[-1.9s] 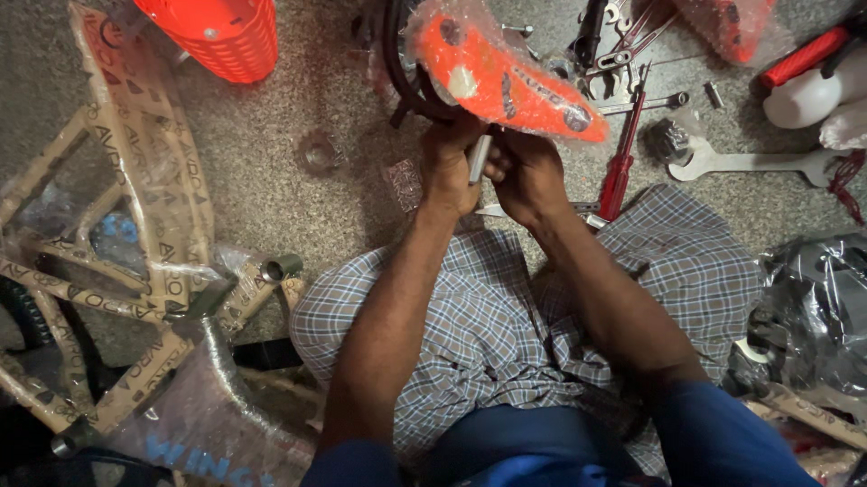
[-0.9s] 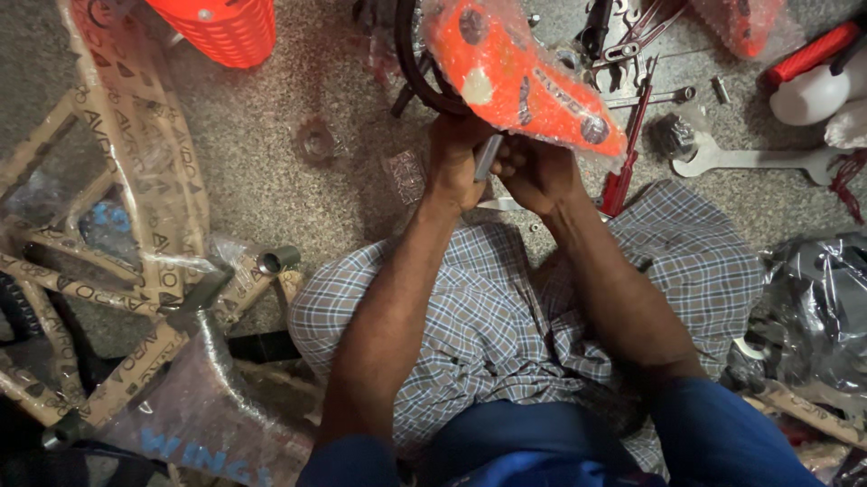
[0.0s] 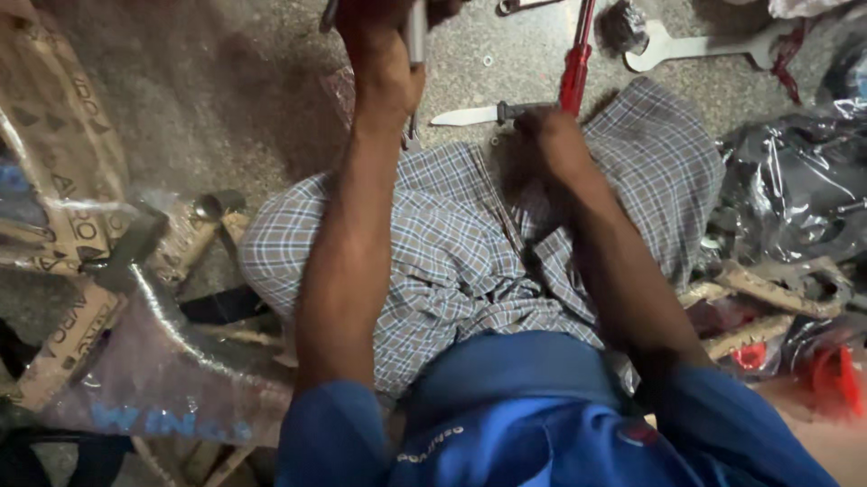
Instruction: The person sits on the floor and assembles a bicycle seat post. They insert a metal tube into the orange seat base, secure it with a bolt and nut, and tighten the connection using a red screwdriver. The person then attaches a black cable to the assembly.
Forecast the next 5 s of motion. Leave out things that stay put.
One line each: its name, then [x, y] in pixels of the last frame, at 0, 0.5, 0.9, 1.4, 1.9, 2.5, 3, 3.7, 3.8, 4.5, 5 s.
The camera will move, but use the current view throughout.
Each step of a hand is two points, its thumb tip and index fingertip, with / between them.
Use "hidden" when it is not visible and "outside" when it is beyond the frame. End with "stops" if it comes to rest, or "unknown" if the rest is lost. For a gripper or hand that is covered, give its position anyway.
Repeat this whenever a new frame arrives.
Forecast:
small metal nut: [505, 121] [507, 121] hidden hidden hidden hidden hidden outside outside outside hidden
small metal washer: [488, 61] [488, 61] [490, 40] [492, 11] outside hidden hidden hidden hidden hidden hidden
left hand: outside outside outside outside outside outside/[436, 2] [465, 1]/[444, 6] outside outside/[456, 4] outside [481, 11]/[468, 9]
right hand: [515, 130]/[519, 124] [496, 140]/[496, 132] [488, 69]/[490, 64] [491, 25]/[499, 10] [468, 8]/outside [486, 7]/outside [481, 10]/[490, 3] [482, 13]/[496, 4] [476, 18]/[492, 21] [483, 72]/[494, 8] [491, 15]/outside

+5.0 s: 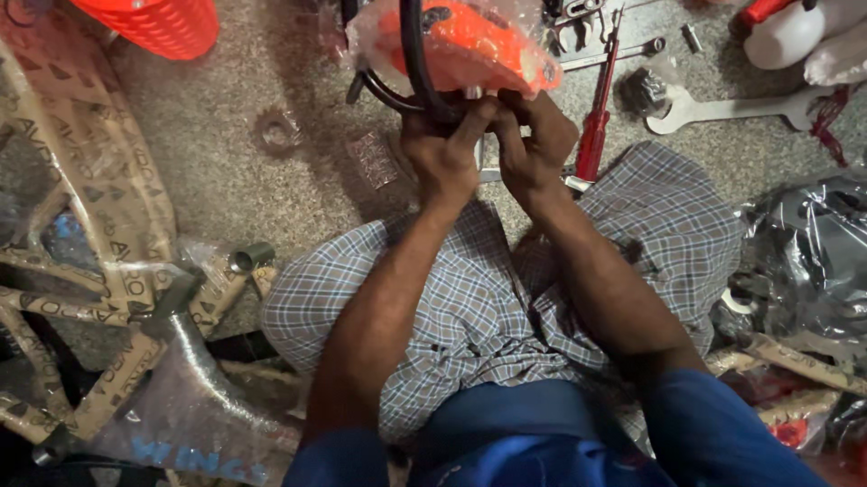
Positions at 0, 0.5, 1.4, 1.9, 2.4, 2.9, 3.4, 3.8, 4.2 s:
orange bicycle saddle with post and black backrest: [463, 47] [465, 48] [480, 53] [479, 60] [456, 97] [440, 58] [427, 46] [452, 26] [428, 18]
slim steel ring spanner: [604, 57] [604, 57] [604, 57] [604, 57] [604, 57] [604, 57] [604, 57] [610, 52] [563, 162]
left hand: [489, 105]/[476, 101] [486, 102]/[476, 98] [487, 107]/[472, 91] [478, 110]/[475, 95] [436, 141]/[450, 131] [436, 110]/[435, 92] [433, 94]/[422, 84] [440, 80]/[425, 68] [429, 67]/[425, 68]
right hand: [499, 104]/[502, 90] [501, 112]/[507, 94] [505, 115]/[508, 85] [497, 124]/[505, 104] [483, 164]/[481, 150] [465, 140]/[467, 115] [485, 119]/[502, 100] [546, 76]/[564, 79] [547, 184]/[566, 139]

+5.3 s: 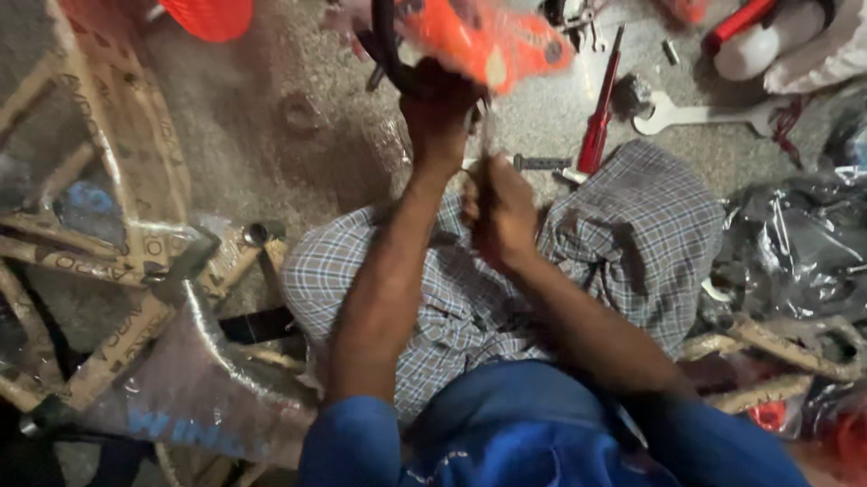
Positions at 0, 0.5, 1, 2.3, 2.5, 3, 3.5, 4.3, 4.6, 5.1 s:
orange bicycle saddle with post and black backrest: [477, 38] [494, 51] [511, 56] [477, 42] [499, 56] [483, 47] [499, 46] [477, 38] [485, 40] [490, 38]
slim steel ring spanner: [486, 156] [548, 129] [563, 119] [505, 184] [553, 122] [485, 163] [561, 103] [547, 92] [552, 100] [525, 146]
left hand: [487, 80]/[465, 82] [498, 100]/[473, 103] [510, 96]/[486, 100] [490, 88]/[462, 95] [493, 91]/[467, 100] [491, 95]/[463, 101] [504, 94]/[484, 84] [487, 80]/[465, 77] stops
right hand: [504, 170]/[482, 189] [539, 133]/[539, 135] [565, 121]/[569, 121] [513, 167]/[492, 183] [554, 124]/[559, 131] [499, 171]/[478, 182] [552, 106]/[557, 104] [545, 90]/[557, 80] [562, 96]/[559, 100] [526, 147]/[517, 160]

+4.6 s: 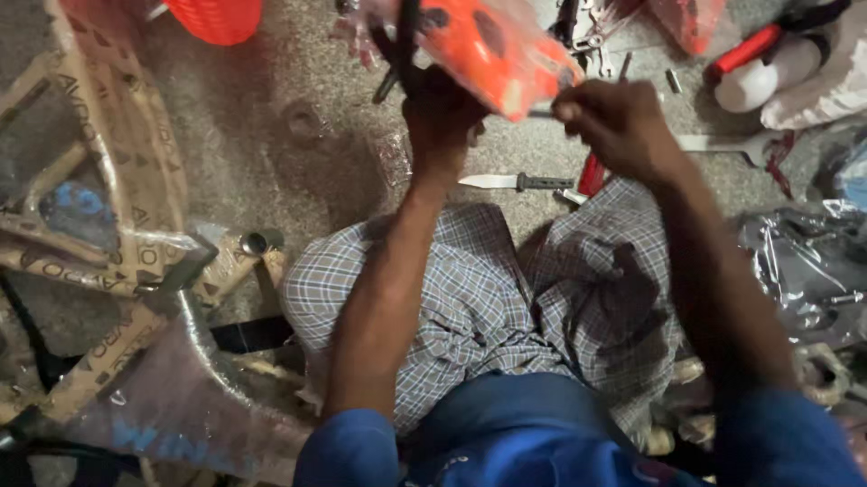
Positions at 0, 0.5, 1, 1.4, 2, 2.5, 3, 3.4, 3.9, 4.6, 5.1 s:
orange bicycle saddle with post and black backrest: [494, 51] [500, 49] [509, 53] [496, 56] [509, 53] [507, 47] [508, 60] [474, 67] [446, 96] [436, 97] [437, 87]
slim steel ring spanner: [558, 114] [529, 159] [564, 112] [495, 171] [530, 156] [562, 119] [494, 172] [512, 204] [507, 159] [507, 155] [511, 152]
left hand: [496, 94]/[475, 85] [499, 95]/[473, 89] [503, 98]/[485, 93] [496, 97]/[469, 105] [501, 96]/[477, 95] [503, 86]/[477, 93] [497, 98]/[475, 97] [468, 95]/[410, 56] [452, 73]/[415, 54] [437, 66]/[409, 49] [434, 63]/[414, 47]
right hand: [568, 110]/[565, 113] [531, 160]/[520, 171] [573, 115]/[575, 117] [515, 169]/[489, 187] [533, 137]/[519, 157] [563, 119]/[562, 133] [507, 166]/[480, 183] [545, 173]/[529, 177] [532, 137]/[520, 123] [513, 146]/[504, 143] [522, 138]/[514, 133]

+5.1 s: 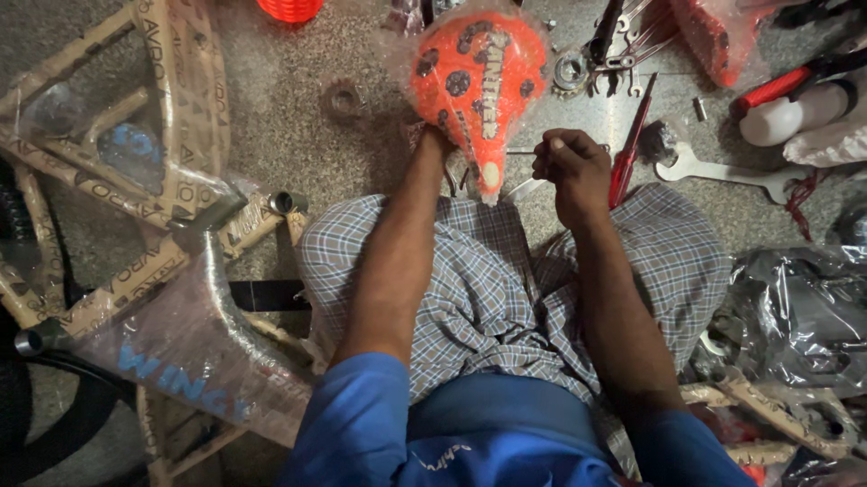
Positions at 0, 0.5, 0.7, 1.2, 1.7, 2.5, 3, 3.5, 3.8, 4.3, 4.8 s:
orange bicycle saddle with post and black backrest: [481, 88] [483, 91] [507, 80] [535, 154] [575, 131] [575, 130] [575, 133] [575, 129] [563, 115] [556, 106] [477, 78]
slim steel ring spanner: [542, 153] [541, 155] [574, 158] stops
left hand: [483, 64]/[465, 52] [483, 56]/[470, 44] [498, 66]/[486, 50] [494, 91]/[506, 55] unknown
right hand: [554, 141]/[547, 137] [546, 144]/[548, 129] [508, 168]/[559, 102] [618, 152]/[612, 109] [635, 104]/[647, 77] [621, 99]/[608, 84] [621, 97]/[610, 83] [621, 100]/[607, 90] [618, 101]/[591, 98] [618, 117]/[586, 98] [532, 178]/[566, 159]

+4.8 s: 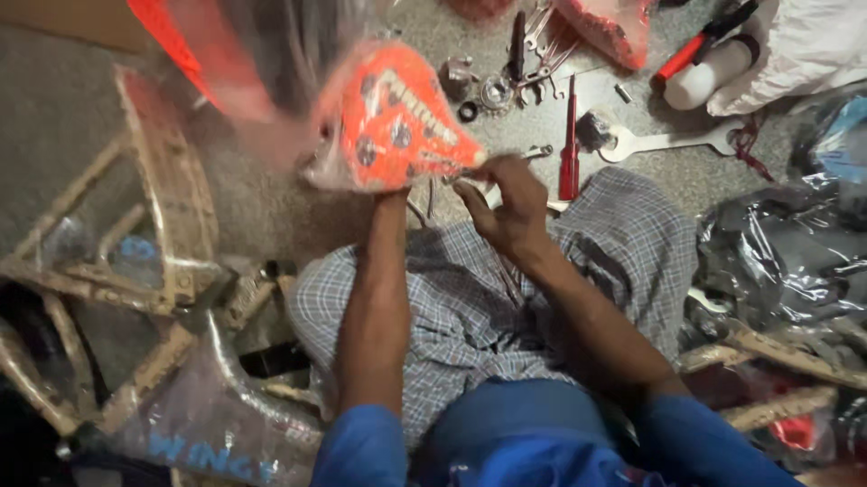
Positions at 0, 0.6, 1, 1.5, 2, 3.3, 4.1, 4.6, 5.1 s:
orange bicycle saddle with post and black backrest: [396, 122] [422, 148] [423, 156] [424, 160] [411, 144] [450, 137] [542, 186] stops
slim steel ring spanner: [504, 161] [504, 161] [504, 161] [504, 161] [494, 172] hidden [489, 176] stops
left hand: [410, 124]/[396, 107] [430, 144]/[414, 119] [426, 145]/[408, 121] [425, 147]/[405, 122] [417, 136]/[396, 111] [457, 140]/[427, 100] [515, 248]/[493, 207] [516, 240]/[495, 204] [518, 241]/[499, 209]
right hand: [453, 193]/[476, 168] [427, 225]/[460, 135] [432, 232]/[467, 151] [439, 237]/[459, 158] [537, 181]/[540, 164] [491, 200]/[505, 149] [571, 137]/[562, 115] [553, 141]/[542, 131] [551, 148]/[539, 138]

